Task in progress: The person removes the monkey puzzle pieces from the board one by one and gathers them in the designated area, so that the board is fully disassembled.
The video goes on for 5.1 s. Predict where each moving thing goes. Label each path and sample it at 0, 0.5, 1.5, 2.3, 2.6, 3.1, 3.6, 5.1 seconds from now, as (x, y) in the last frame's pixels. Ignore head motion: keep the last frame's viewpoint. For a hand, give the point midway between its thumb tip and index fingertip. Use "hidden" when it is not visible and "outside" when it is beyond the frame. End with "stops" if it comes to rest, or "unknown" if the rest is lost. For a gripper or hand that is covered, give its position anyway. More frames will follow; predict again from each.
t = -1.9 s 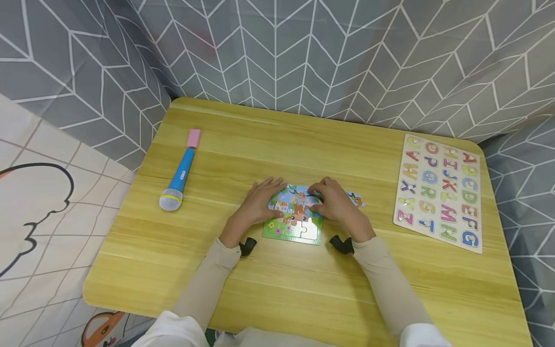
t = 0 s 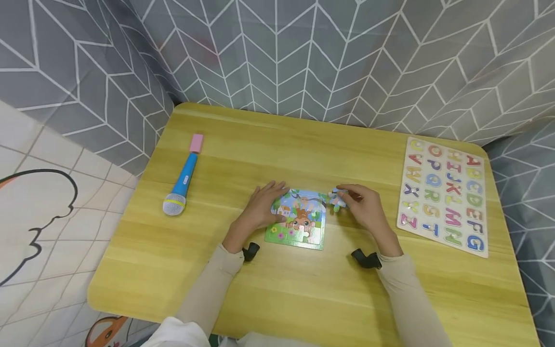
puzzle piece with sky and branch: (336, 199) (370, 206) (374, 212) stops
right hand: (336, 191) (372, 198) (376, 204) (376, 205) (377, 206) (359, 207) (314, 214) (296, 223)

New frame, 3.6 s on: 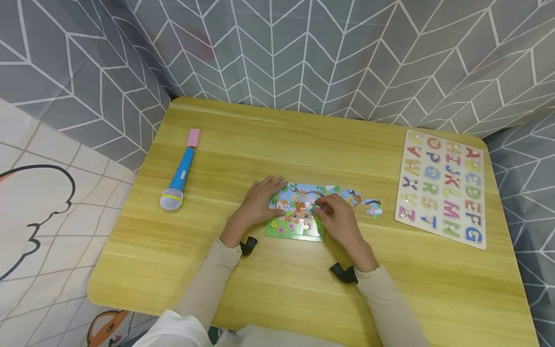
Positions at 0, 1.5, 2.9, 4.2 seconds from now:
left hand: (284, 199) (281, 211) stops
right hand: (312, 209) (294, 218) (294, 218) (280, 213)

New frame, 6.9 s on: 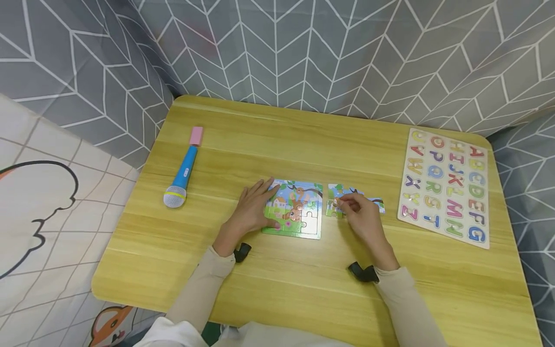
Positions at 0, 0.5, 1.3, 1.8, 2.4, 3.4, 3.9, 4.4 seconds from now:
right hand: (337, 202) (311, 213) (307, 214) (306, 215) (306, 215) (306, 216) (304, 215) (294, 210)

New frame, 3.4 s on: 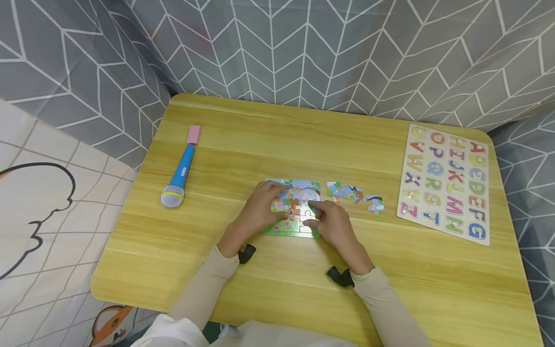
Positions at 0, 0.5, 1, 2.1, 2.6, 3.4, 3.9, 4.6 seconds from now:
puzzle piece with monkey face: (293, 208) (293, 208) (298, 207) (316, 210) (349, 215) stops
right hand: (304, 214) (303, 213) (293, 208) (318, 201) (351, 206) stops

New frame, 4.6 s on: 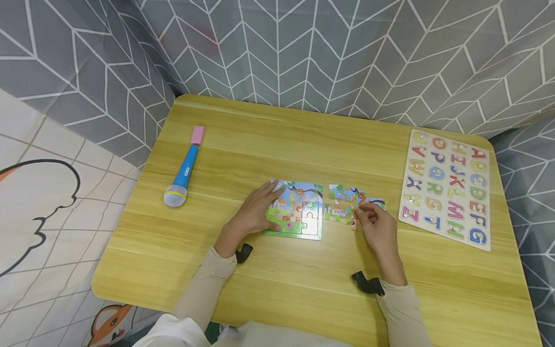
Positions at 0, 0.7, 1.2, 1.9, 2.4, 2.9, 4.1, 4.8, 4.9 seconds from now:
right hand: (357, 209) (354, 206) (329, 206) (312, 212) stops

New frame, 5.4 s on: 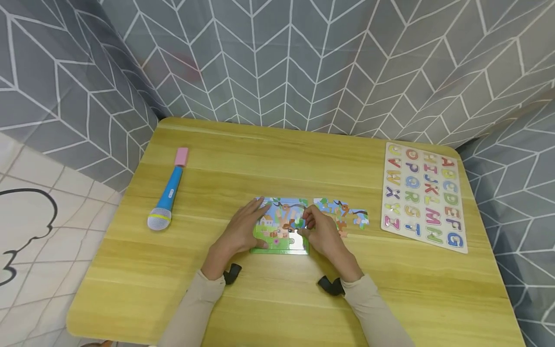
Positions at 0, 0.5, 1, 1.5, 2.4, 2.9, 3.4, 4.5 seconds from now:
puzzle piece with green bush: (297, 225) (298, 227) (295, 230) (297, 227) (296, 227) (296, 226) (301, 221) (356, 229)
right hand: (299, 227) (298, 229) (299, 232) (301, 230) (288, 230) (290, 227) (294, 221) (354, 225)

